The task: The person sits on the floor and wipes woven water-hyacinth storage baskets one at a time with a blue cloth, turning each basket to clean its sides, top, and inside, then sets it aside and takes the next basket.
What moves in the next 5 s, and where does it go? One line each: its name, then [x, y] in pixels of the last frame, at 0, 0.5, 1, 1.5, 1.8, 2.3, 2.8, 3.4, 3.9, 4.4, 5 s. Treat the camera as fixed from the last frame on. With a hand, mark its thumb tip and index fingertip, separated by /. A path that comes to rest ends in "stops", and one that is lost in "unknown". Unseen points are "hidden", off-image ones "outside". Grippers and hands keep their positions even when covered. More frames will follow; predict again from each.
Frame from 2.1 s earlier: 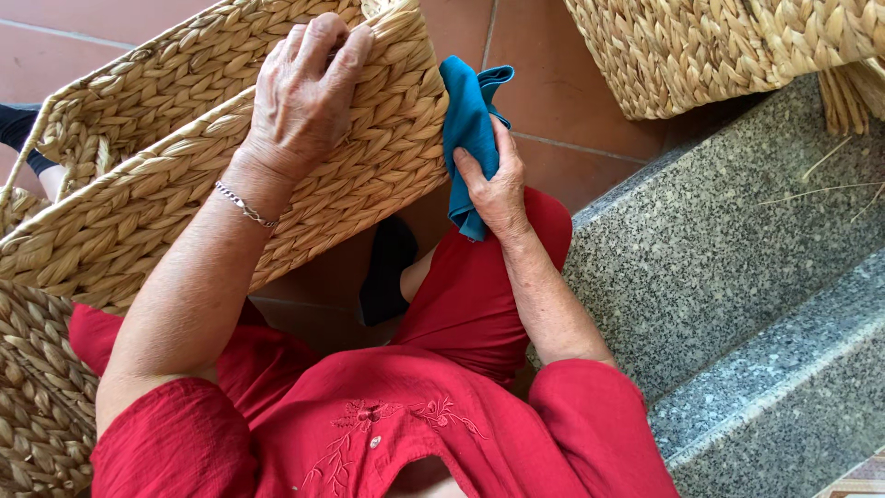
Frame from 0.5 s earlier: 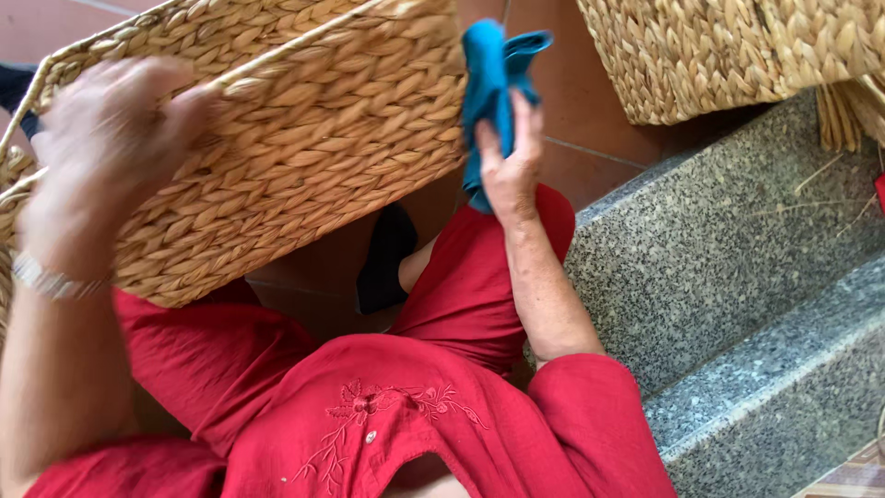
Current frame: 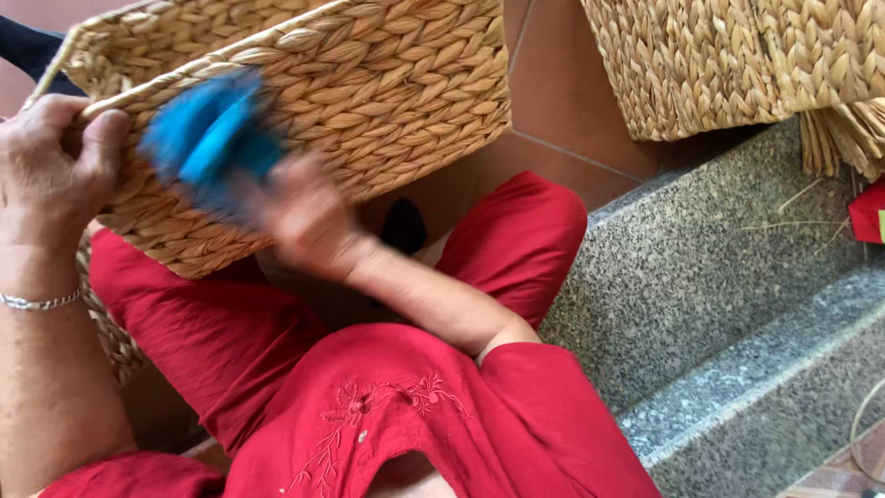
blue cloth: [214, 141] [480, 9] [279, 74] [205, 176] [305, 69] [229, 214] [523, 37] [383, 85] [236, 245] outside [428, 44]
woven water-hyacinth basket with handle slots: [297, 118] [293, 123] [325, 125] [329, 114] [325, 131] [336, 122] [326, 143] [308, 148] [324, 120] [324, 142] [327, 141]
left hand: [107, 135]/[97, 133] [110, 101]/[103, 145] [135, 153]/[150, 177] [100, 156]/[149, 146] [165, 152]/[171, 164] [147, 142]/[150, 171] [154, 161]/[163, 178] [147, 152]/[149, 194] [134, 145]/[144, 168] [171, 155]/[185, 179] [150, 150]/[165, 173]
right hand: [292, 201]/[255, 172] outside [357, 123]/[345, 87] [288, 216]/[248, 193] [378, 119]/[357, 85] [308, 242]/[273, 228] [539, 1]/outside [423, 144]/[409, 107] [294, 272]/[265, 264] outside [450, 82]/[459, 41]

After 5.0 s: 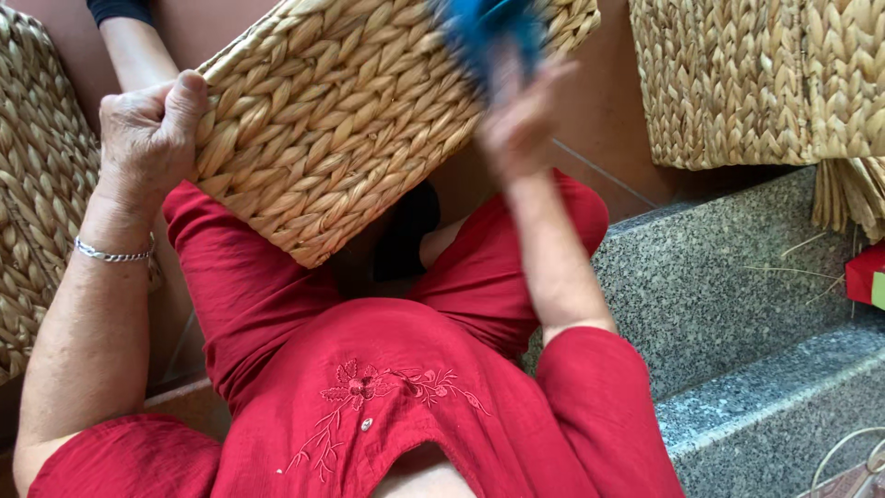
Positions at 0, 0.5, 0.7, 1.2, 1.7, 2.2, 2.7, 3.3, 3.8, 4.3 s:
blue cloth: [487, 33] [609, 27] [624, 20] [697, 57] [389, 211] [349, 153] outside outside outside [281, 205]
woven water-hyacinth basket with handle slots: [366, 111] [381, 99] [373, 92] [422, 35] [370, 56] [345, 55] [368, 76] [341, 60] [349, 57] outside
left hand: [193, 84]/[200, 111] outside outside outside/[226, 41] [97, 147]/[179, 109] [170, 85]/[180, 89] [196, 110]/[220, 111] [177, 100]/[209, 82] [203, 112]/[230, 97] [125, 68]/[165, 86]
right hand: [499, 75]/[518, 36] [627, 18]/[609, 8] [642, 16]/outside [660, 119]/[698, 85] [426, 278]/[412, 247] [415, 210]/[392, 175] [434, 111]/[428, 43] outside outside [370, 237]/[320, 211]

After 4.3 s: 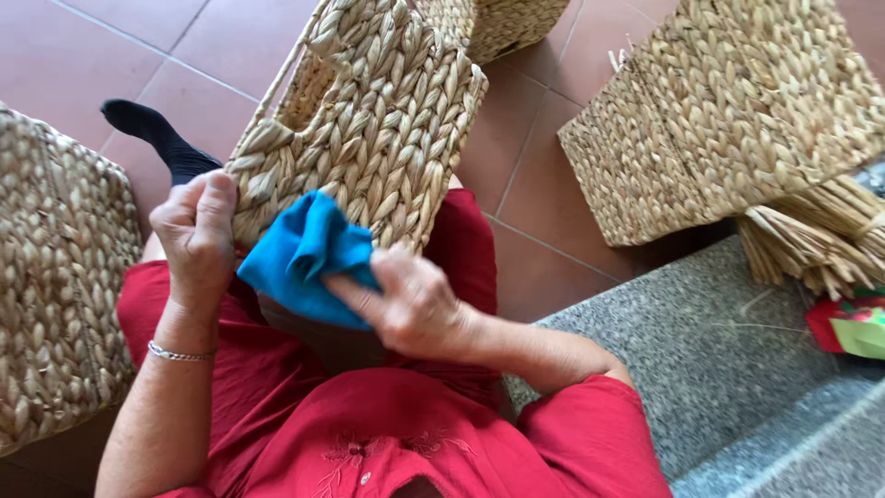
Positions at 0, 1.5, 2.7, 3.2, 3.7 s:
blue cloth: [311, 257] [272, 206] [357, 133] [339, 193] [372, 232]
woven water-hyacinth basket with handle slots: [362, 131] [310, 89] [234, 163] [186, 207] [168, 215]
left hand: [223, 177]/[241, 190] [190, 127]/[224, 137] [61, 155]/[76, 132] outside/[28, 194] outside
right hand: [374, 285]/[339, 258] [349, 218]/[300, 200] [365, 85]/[376, 85] [335, 197]/[353, 184] [369, 214]/[370, 211]

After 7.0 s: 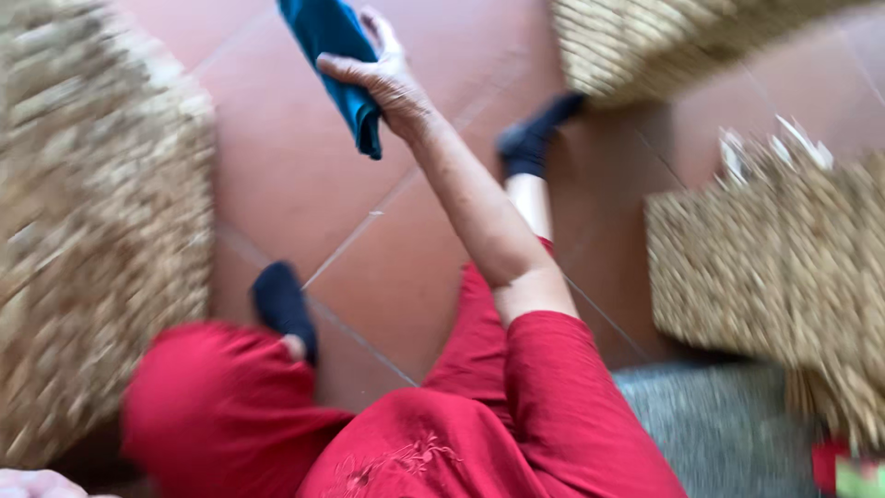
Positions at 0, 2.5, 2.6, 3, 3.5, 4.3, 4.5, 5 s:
blue cloth: [335, 58] hidden hidden [445, 227] [637, 163] [567, 51] [386, 172] outside
woven water-hyacinth basket with handle slots: hidden hidden hidden [419, 123] [456, 203] [467, 184] [480, 135] [463, 146]

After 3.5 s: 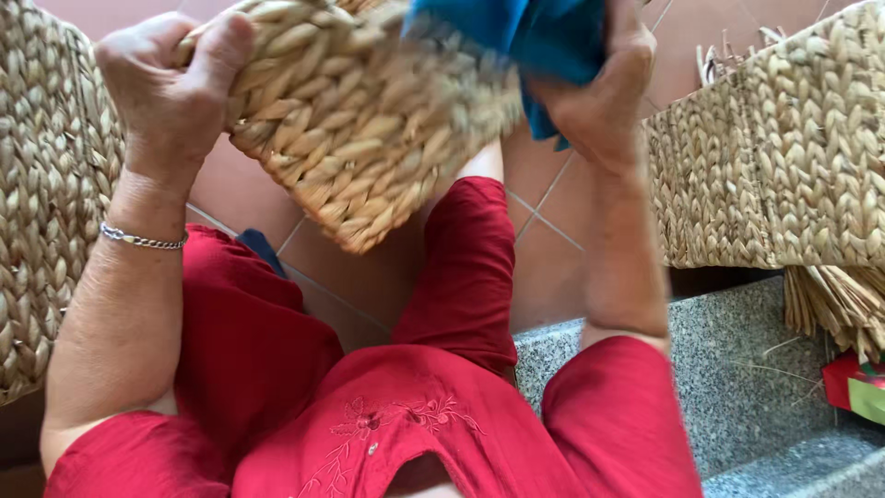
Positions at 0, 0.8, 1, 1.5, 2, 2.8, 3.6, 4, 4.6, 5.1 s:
blue cloth: [532, 39] outside [275, 83] outside outside outside outside outside outside [324, 100]
woven water-hyacinth basket with handle slots: [366, 118] [374, 95] [378, 41] [361, 55] [352, 16] outside [341, 85] [350, 87] [366, 76] [345, 23]
left hand: [243, 33]/[225, 68] [231, 38]/[248, 93] [188, 12]/[209, 81] [235, 24]/[260, 49] outside outside [236, 38]/[238, 64] [216, 51]/[230, 89] [225, 74]/[236, 98] outside/[246, 2]
right hand: [506, 67]/[548, 1] outside [357, 145]/[335, 116] outside outside outside [425, 60]/outside outside [409, 39]/outside [362, 151]/[332, 99]

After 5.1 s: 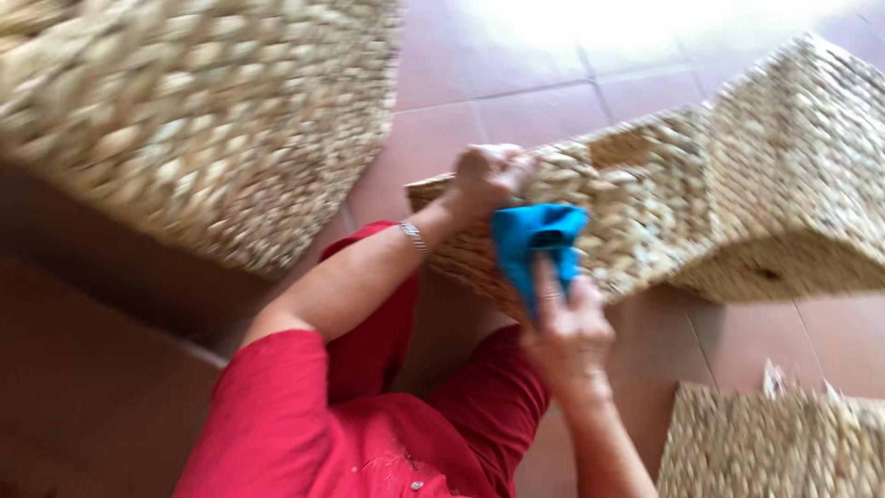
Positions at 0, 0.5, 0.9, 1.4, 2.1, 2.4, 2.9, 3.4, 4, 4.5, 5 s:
blue cloth: [536, 246] [665, 199] [674, 183] [514, 275] [520, 248] [727, 217] [592, 214] [522, 265] [614, 210] [740, 209] [595, 220]
woven water-hyacinth basket with handle slots: [581, 214] [553, 227] [561, 255] [582, 236] [588, 241] [575, 262] [570, 236] [585, 232] [578, 255] [572, 259] [568, 234]
left hand: [536, 157]/[527, 164] [536, 174]/[535, 181] [525, 202]/[518, 212] [505, 173]/[491, 193] [504, 185]/[490, 202] [518, 212]/[500, 224] [506, 176]/[487, 195] [506, 170]/[493, 187] [500, 186]/[487, 212] [515, 205]/[507, 209] [498, 172]/[490, 169]
right hand: [531, 291]/[547, 252] [625, 255]/[666, 222] [654, 218]/[701, 194] [521, 334]/[536, 298] [521, 308]/[539, 274] [702, 217]/[755, 209] [592, 277]/[616, 237] [504, 319]/[537, 290] [580, 260]/[606, 229] [695, 213]/[747, 202] [599, 284]/[603, 240]

